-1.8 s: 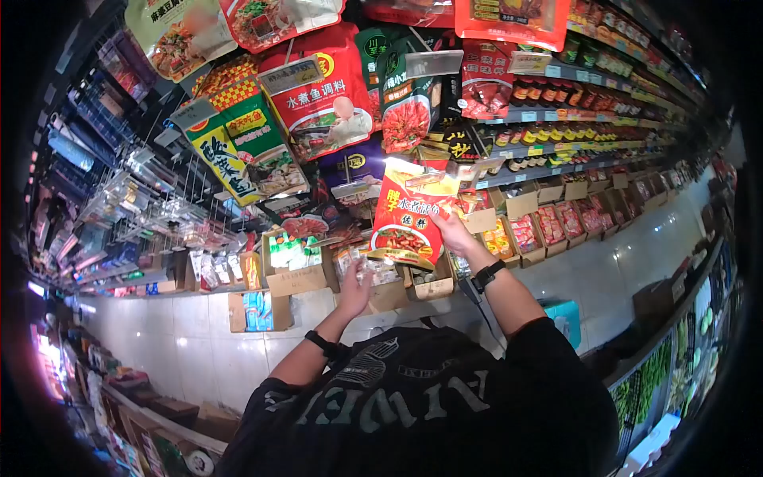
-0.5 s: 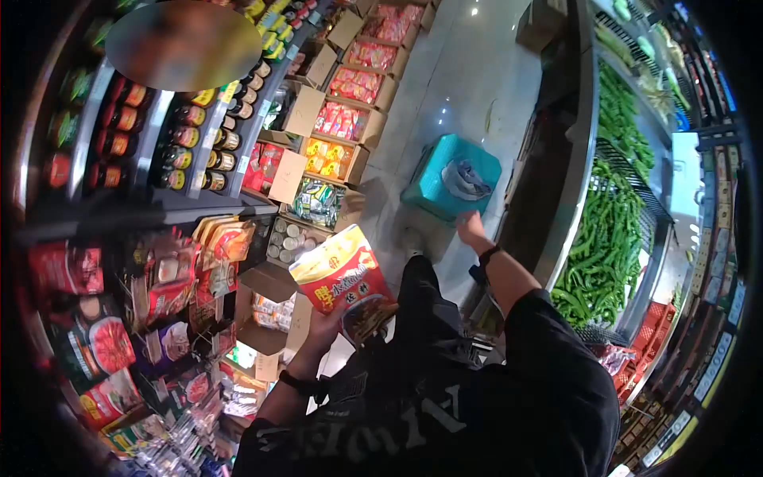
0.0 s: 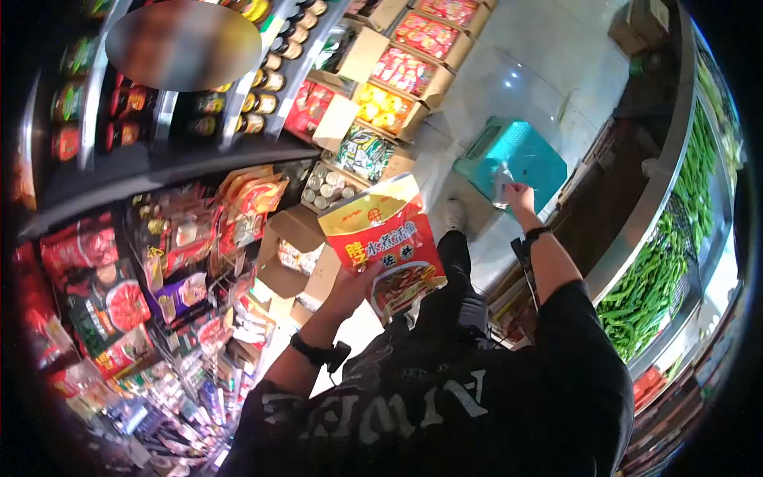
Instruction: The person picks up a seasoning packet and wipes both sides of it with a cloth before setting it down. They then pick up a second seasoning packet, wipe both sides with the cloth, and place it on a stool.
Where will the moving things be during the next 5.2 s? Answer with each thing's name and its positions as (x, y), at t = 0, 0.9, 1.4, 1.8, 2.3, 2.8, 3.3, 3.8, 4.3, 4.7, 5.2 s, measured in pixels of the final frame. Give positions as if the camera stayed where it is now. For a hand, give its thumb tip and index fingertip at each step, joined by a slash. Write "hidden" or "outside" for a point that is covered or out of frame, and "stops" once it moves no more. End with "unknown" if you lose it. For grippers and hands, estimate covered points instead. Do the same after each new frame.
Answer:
red and gold seasoning packet: (384, 248) (242, 403) (227, 429) (229, 423) hidden hidden hidden hidden (223, 433) (213, 411) (215, 434)
light blue-grey cloth: (502, 185) (210, 446) (219, 411) (200, 432) (193, 453) (233, 463) (225, 455) (217, 456) (209, 456) (196, 455) (232, 460)
left hand: (379, 263)/(380, 252) (265, 420)/(258, 410) (237, 437)/(228, 426) (214, 425)/(220, 408) unknown
right hand: (506, 185)/(509, 186) (242, 436)/(225, 433) (227, 403)/(216, 389) (214, 420)/(204, 405) (229, 441)/(210, 435) (247, 441)/(235, 442) (236, 441)/(230, 440) (234, 445)/(222, 445) (227, 443)/(216, 444) (217, 436)/(204, 439) (254, 444)/(243, 443)

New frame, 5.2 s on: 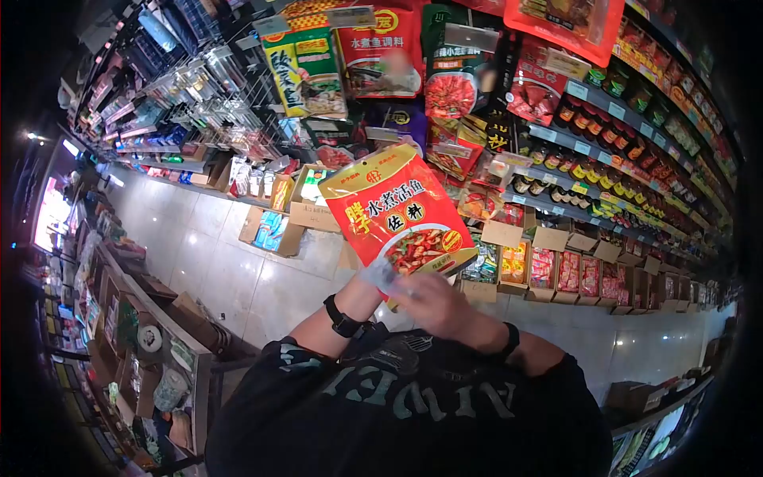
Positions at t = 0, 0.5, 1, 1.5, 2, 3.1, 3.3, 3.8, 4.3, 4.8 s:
red and gold seasoning packet: (353, 224) (282, 218) (249, 210) (270, 212) (375, 195) (392, 218) (385, 231) (343, 237) (373, 224) (413, 237)
light blue-grey cloth: (383, 277) (356, 229) (257, 254) (287, 251) (411, 262) (352, 230) (349, 214) (309, 192) (321, 199) (504, 209)
right hand: (414, 300)/(405, 284) (367, 247)/(361, 235) (281, 275)/(264, 259) (307, 277)/(294, 264) (407, 234)/(408, 221) (373, 240)/(351, 209) (366, 224)/(339, 190) (325, 217)/(311, 192) (331, 232)/(315, 211) (511, 221)/(519, 202)

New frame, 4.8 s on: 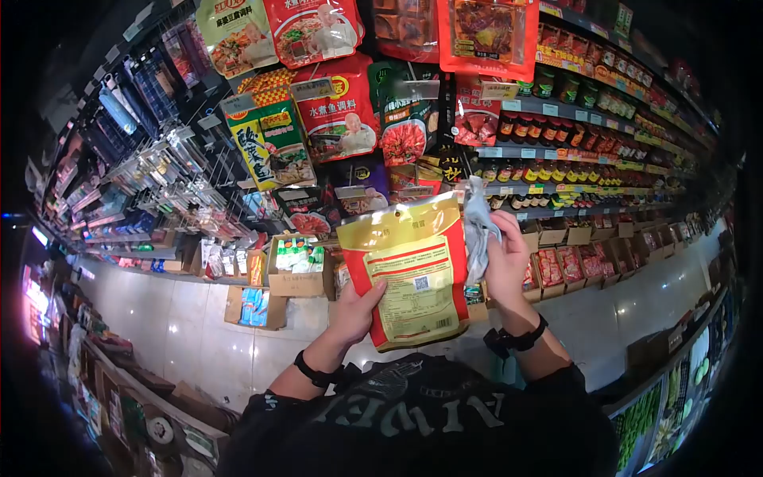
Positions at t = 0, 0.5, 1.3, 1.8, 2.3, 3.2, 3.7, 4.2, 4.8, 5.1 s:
red and gold seasoning packet: (408, 272) (461, 252) (365, 260) (308, 263) (344, 250) (421, 241) (370, 250) (333, 253) (341, 256) (377, 256)
light blue-grey cloth: (477, 227) (428, 264) (350, 248) (362, 254) (411, 280) (492, 262) (474, 217) (362, 252) (352, 313) (347, 294)
left hand: (382, 281)/(388, 266) (424, 260)/(440, 251) (322, 257)/(358, 245) (267, 249)/(300, 238) (290, 242)/(322, 229) (387, 248)/(411, 234) (335, 259)/(359, 242) (304, 262)/(336, 248) (300, 261)/(341, 249) (329, 269)/(367, 256)
right hand: (485, 234)/(487, 217) (453, 285)/(436, 263) (373, 268)/(357, 246) (372, 267)/(361, 249) (390, 274)/(385, 257) (477, 260)/(469, 247) (478, 227)/(478, 207) (389, 273)/(362, 237) (375, 345)/(346, 325) (377, 318)/(345, 287)

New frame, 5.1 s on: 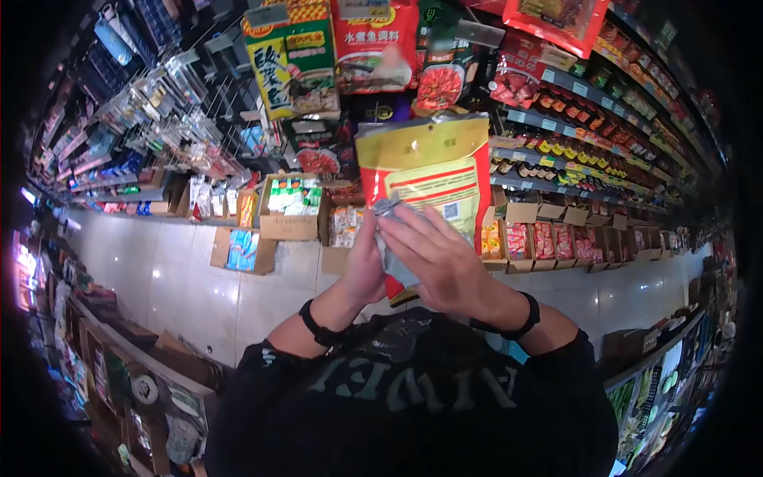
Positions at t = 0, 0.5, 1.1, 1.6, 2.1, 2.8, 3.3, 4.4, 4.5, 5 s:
red and gold seasoning packet: (427, 200) (425, 198) (386, 213) (339, 205) (373, 192) (450, 174) (447, 177) (338, 202) (337, 204) (409, 217)
light blue-grey cloth: (393, 242) (431, 236) (460, 198) (383, 253) (383, 266) (541, 197) (539, 211) (379, 206) (353, 236) (398, 276)
left hand: (370, 211)/(412, 200) (384, 199)/(424, 187) (312, 208)/(376, 186) (266, 203)/(339, 180) (309, 186)/(371, 174) (369, 164)/(438, 143) (367, 157)/(437, 141) (271, 173)/(341, 168) (273, 180)/(340, 175) (350, 206)/(412, 207)
right hand: (424, 272)/(395, 233) (462, 256)/(445, 229) (472, 217)/(467, 188) (386, 276)/(361, 243) (378, 290)/(343, 267) (553, 216)/(546, 187) (549, 219)/(541, 193) (402, 234)/(381, 180) (370, 273)/(337, 244) (410, 293)/(372, 283)

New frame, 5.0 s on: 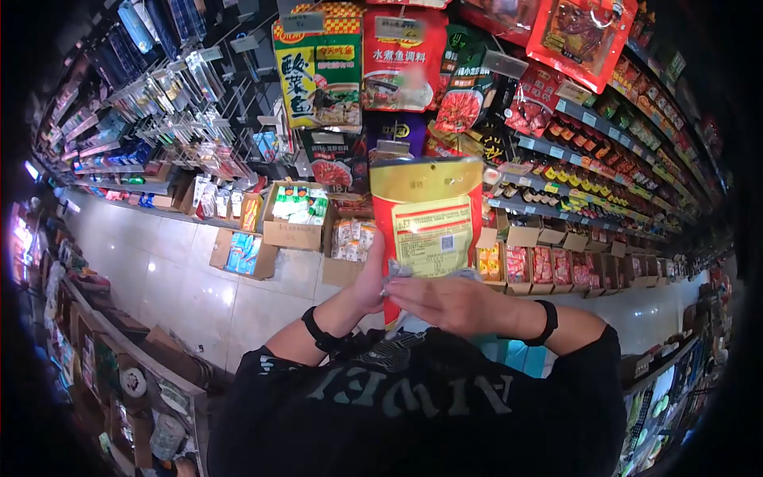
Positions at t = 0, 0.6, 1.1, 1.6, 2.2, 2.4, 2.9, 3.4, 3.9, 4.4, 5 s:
red and gold seasoning packet: (429, 236) (512, 247) (489, 247) (474, 215) (407, 230) (426, 235) (438, 227) (513, 230) (534, 248) (510, 235) (522, 297)
light blue-grey cloth: (417, 292) (523, 255) (536, 282) (513, 256) (477, 218) (433, 204) (486, 219) (542, 260) (571, 209) (514, 232) (540, 330)
left hand: (375, 222)/(432, 227) (517, 272)/(518, 259) (494, 264)/(500, 248) (478, 260)/(478, 204) (387, 233)/(391, 231) (395, 247)/(400, 243) (417, 231)/(424, 233) (508, 229)/(510, 225) (529, 243)/(529, 240) (490, 219)/(496, 220) (510, 266)/(514, 272)
right hand: (427, 309)/(394, 297) (539, 268)/(522, 249) (543, 279)/(525, 270) (494, 217)/(487, 204) (471, 222)/(476, 205) (423, 240)/(408, 202) (464, 256)/(463, 234) (538, 279)/(541, 253) (570, 224)/(573, 196) (517, 244)/(516, 214) (538, 313)/(535, 307)

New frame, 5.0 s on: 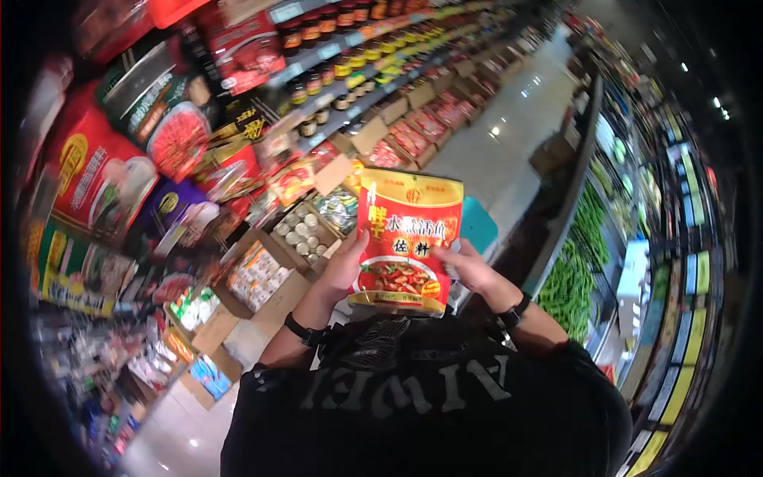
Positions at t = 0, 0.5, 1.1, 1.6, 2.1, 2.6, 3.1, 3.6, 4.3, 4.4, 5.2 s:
red and gold seasoning packet: (405, 244) (495, 222) (478, 221) (471, 226) stops
light blue-grey cloth: (453, 256) (472, 252) (481, 251) (470, 265) (427, 280) (436, 268) (446, 255) (396, 222) (364, 226) (335, 227) (257, 290)
red and gold seasoning packet: (233, 170) (233, 170) (233, 170) (233, 170) (233, 174) (238, 175) (237, 206) (306, 250) (306, 282) (299, 286) (277, 343)
left hand: (363, 231)/(374, 224) (374, 240)/(378, 241) (374, 247)/(374, 251) (283, 206)/(284, 206) (217, 178)/(187, 176) (228, 186)/(213, 190) (234, 218)/(230, 212) (298, 257)/(294, 249) (285, 298)/(288, 283) (277, 306)/(282, 288) (257, 377)/(257, 346)
right hand: (435, 248)/(428, 237) (494, 229)/(491, 229) (484, 234)/(484, 238) (461, 256)/(463, 258) (420, 266)/(423, 261) (427, 285)/(430, 282) (425, 243)/(428, 242) (377, 209)/(372, 213) (348, 202)/(341, 193) (337, 221)/(326, 198) (278, 294)/(244, 284)

